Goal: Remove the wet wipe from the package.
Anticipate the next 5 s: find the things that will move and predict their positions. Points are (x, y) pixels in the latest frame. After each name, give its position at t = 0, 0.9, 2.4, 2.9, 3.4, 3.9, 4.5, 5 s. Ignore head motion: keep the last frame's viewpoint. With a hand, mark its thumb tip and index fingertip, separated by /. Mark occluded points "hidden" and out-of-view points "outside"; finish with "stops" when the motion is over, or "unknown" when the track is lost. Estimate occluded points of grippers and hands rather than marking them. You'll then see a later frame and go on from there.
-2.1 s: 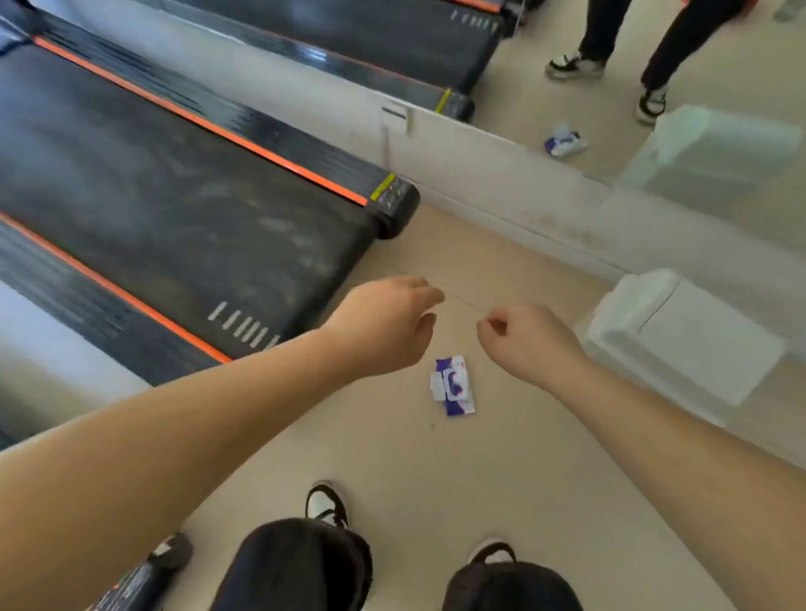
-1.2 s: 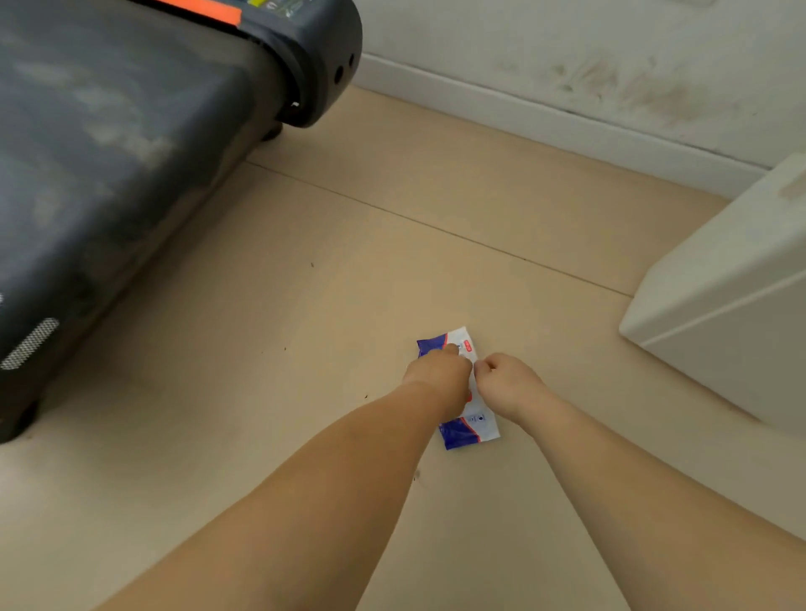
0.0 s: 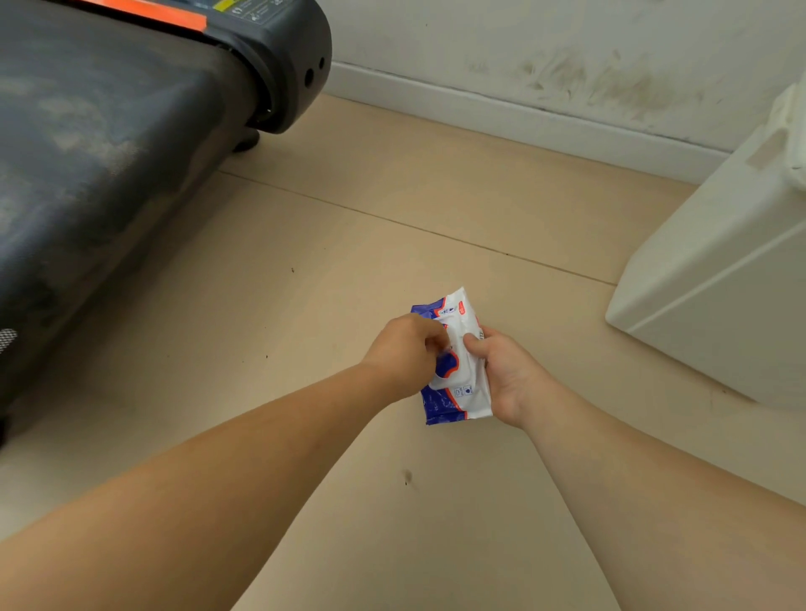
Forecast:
blue and white wet wipe package: (453, 358) (443, 334) (455, 337) (482, 375) (492, 381) stops
white wet wipe: hidden hidden hidden (431, 311) (442, 323) (435, 309) (440, 282) (436, 286)
left hand: (429, 345)/(443, 352) (428, 324)/(429, 327) (458, 308)/(447, 324) (458, 319)/(443, 326) (444, 322)/(444, 319) (454, 297)/(439, 298) (446, 290)/(446, 283) (431, 273)/(425, 274)
right hand: (467, 341)/(451, 329) (460, 321)/(445, 312) (468, 309)/(453, 312) (491, 337)/(499, 333) (452, 309)/(454, 313) (465, 297)/(469, 306) (449, 269)/(450, 275) (434, 263)/(436, 276)

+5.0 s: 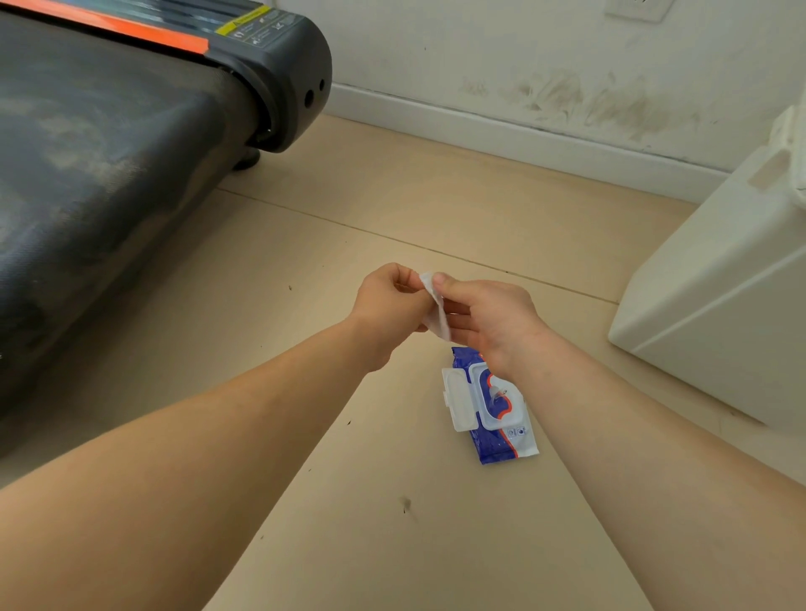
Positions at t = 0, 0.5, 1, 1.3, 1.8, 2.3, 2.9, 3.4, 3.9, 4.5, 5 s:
white wet wipe: (435, 306) (427, 288) (432, 301) (427, 292) (429, 283) (433, 296) (429, 368) hidden hidden hidden (447, 418)
left hand: (430, 293)/(424, 293) (424, 281)/(427, 289) (436, 293)/(434, 291) (431, 290)/(435, 294) (405, 289)/(406, 287) (376, 294)/(388, 281) (420, 355)/(424, 352) (469, 392)/(473, 387) (483, 394)/(476, 386) (487, 391)/(481, 374) (468, 368)/(473, 374)
right hand: (433, 283)/(434, 295) (435, 286)/(431, 293) (432, 286)/(427, 288) (425, 277)/(421, 283) (451, 287)/(445, 286) (484, 306)/(476, 290) (509, 395)/(493, 393) (498, 415)/(509, 424) (510, 410)/(491, 371) (498, 399)/(485, 370) (478, 401)/(485, 359)

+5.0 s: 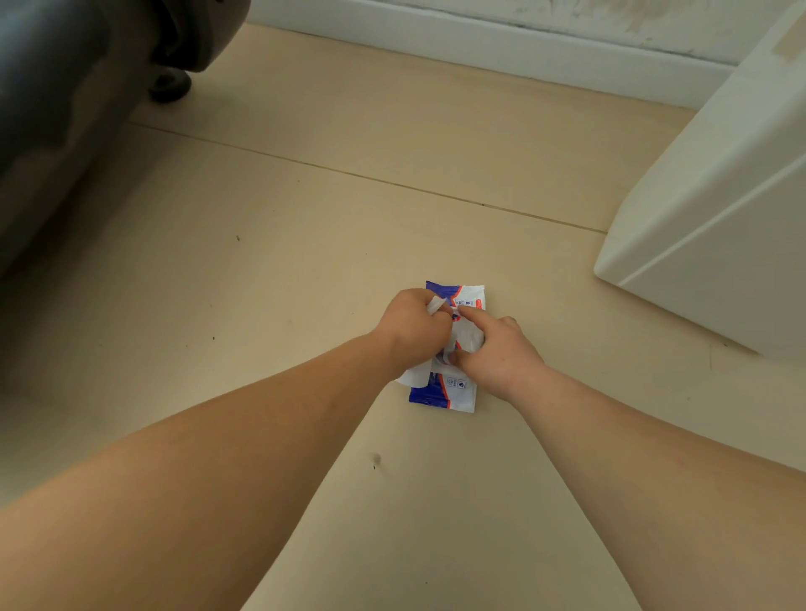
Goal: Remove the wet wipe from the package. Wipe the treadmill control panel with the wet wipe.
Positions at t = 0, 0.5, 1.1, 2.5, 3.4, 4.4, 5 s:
blue and white wet wipe package: (450, 348) (445, 350) (432, 344) hidden hidden hidden hidden
white wet wipe: (414, 370) (396, 338) (367, 288) hidden hidden hidden hidden
white wet wipe: (437, 305) (443, 338) (421, 246) hidden hidden hidden hidden
left hand: (435, 315)/(442, 322) (449, 339)/(431, 332) (431, 242)/(419, 239) unknown
right hand: (449, 350)/(457, 304) (447, 345)/(453, 309) (470, 263)/(473, 247) unknown

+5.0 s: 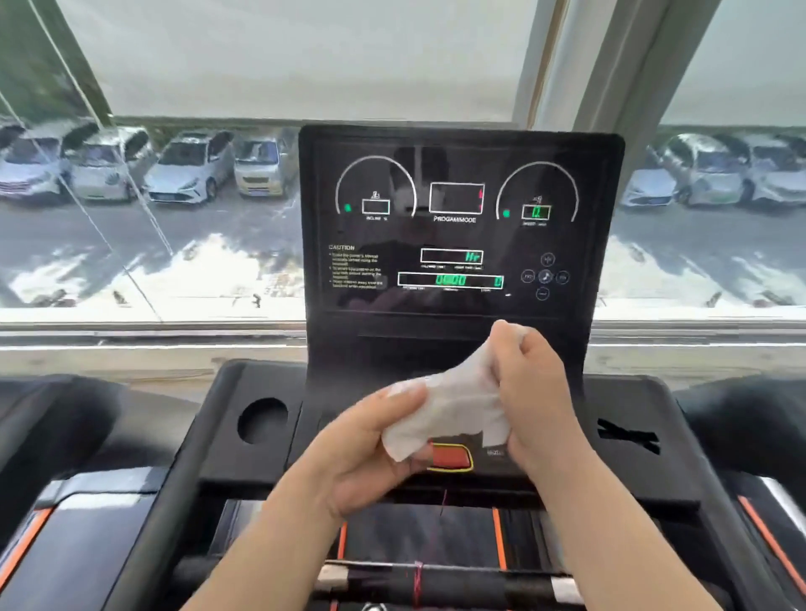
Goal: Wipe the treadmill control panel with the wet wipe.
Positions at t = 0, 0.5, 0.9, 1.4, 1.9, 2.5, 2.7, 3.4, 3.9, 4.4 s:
white wet wipe: (409, 428) (391, 315) (456, 379) (475, 347) (449, 320) (365, 130) (411, 163) (345, 146) (326, 116) (398, 118)
white wet wipe: (472, 391) (494, 317) (503, 300) (507, 303) (530, 286) (572, 148) (511, 159) (427, 164) (387, 131) (456, 129)
left hand: (430, 388)/(450, 387) (403, 302)/(414, 304) (443, 368)/(470, 369) (466, 311)/(495, 321) (433, 297)/(447, 300) (389, 154)/(385, 139) (439, 204)/(422, 166) (371, 193)/(345, 144) (371, 154)/(346, 122) (418, 159)/(403, 108)
right hand: (500, 324)/(511, 354) (514, 271)/(517, 290) (499, 280)/(515, 302) (493, 296)/(492, 298) (528, 270)/(531, 278) (543, 174)/(557, 169) (487, 196)/(500, 163) (425, 196)/(440, 157) (395, 134)/(409, 119) (436, 142)/(468, 122)

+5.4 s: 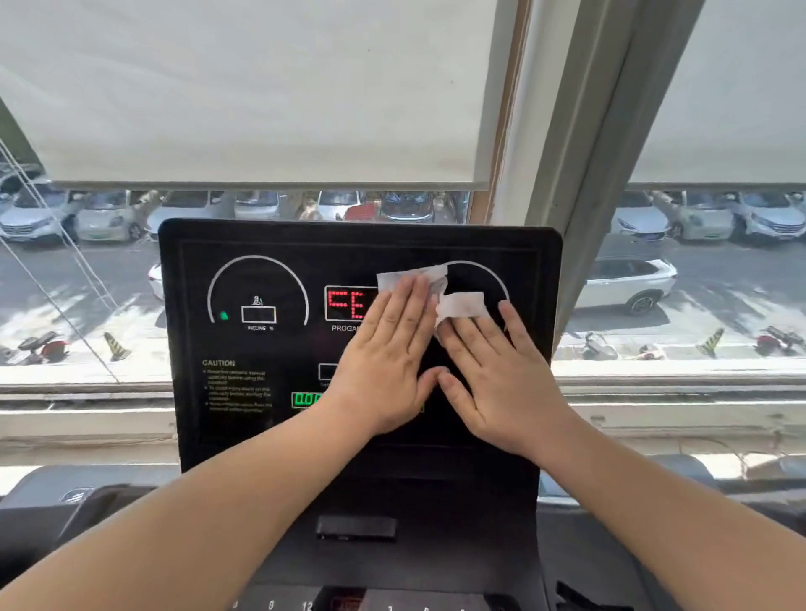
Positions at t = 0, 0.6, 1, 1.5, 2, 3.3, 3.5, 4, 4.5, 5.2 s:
white wet wipe: (412, 286) (474, 321) (512, 254) (503, 399) (381, 361) (189, 290) (190, 364) (228, 462) (243, 406) (443, 472)
white wet wipe: (461, 310) (538, 334) (561, 279) (555, 429) (450, 356) (255, 296) (246, 385) (309, 450) (301, 443) (513, 470)
left hand: (436, 357)/(423, 290) (478, 380)/(485, 313) (536, 341)/(530, 272) (491, 460)/(508, 398) (400, 424)/(386, 359) (223, 354)/(199, 297) (223, 432)/(204, 373) (241, 527)/(234, 461) (263, 481)/(253, 414) (426, 527)/(443, 469)
right hand: (452, 368)/(455, 312) (505, 379)/(524, 332) (548, 297)/(531, 285) (540, 433)/(523, 408) (423, 419)/(443, 363) (239, 343)/(257, 295) (238, 435)/(248, 385) (289, 497)/(320, 446) (287, 488)/(308, 437) (487, 513)/(512, 476)

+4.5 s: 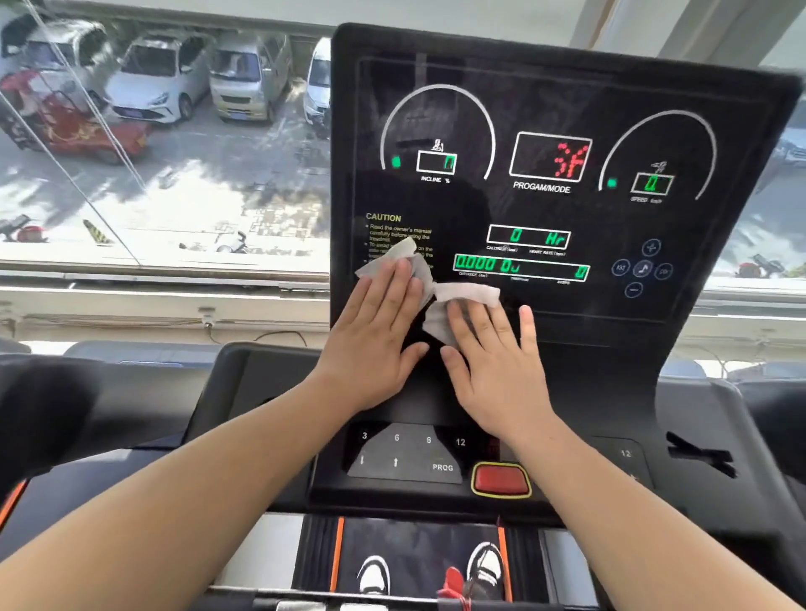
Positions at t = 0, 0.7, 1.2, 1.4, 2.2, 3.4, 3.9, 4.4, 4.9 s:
white wet wipe: (398, 267) (590, 340) (382, 333) (375, 339) (477, 409) (623, 404) (532, 438) (419, 428) (327, 427)
white wet wipe: (458, 306) (651, 341) (520, 357) (452, 352) (525, 414) (669, 423) (626, 467) (513, 419) (374, 423)
left hand: (422, 339)/(409, 276) (572, 385)/(591, 337) (409, 389)/(387, 334) (402, 391)/(377, 339) (513, 471)/(497, 409) (667, 469)/(633, 413) (572, 501)/(527, 437) (450, 472)/(421, 424) (354, 493)/(343, 441)
right hand: (451, 346)/(461, 302) (627, 376)/(641, 348) (476, 377)/(513, 352) (406, 383)/(440, 348) (513, 451)/(511, 427) (673, 465)/(642, 421) (614, 517)/(605, 469) (515, 453)/(493, 424) (362, 485)/(362, 439)

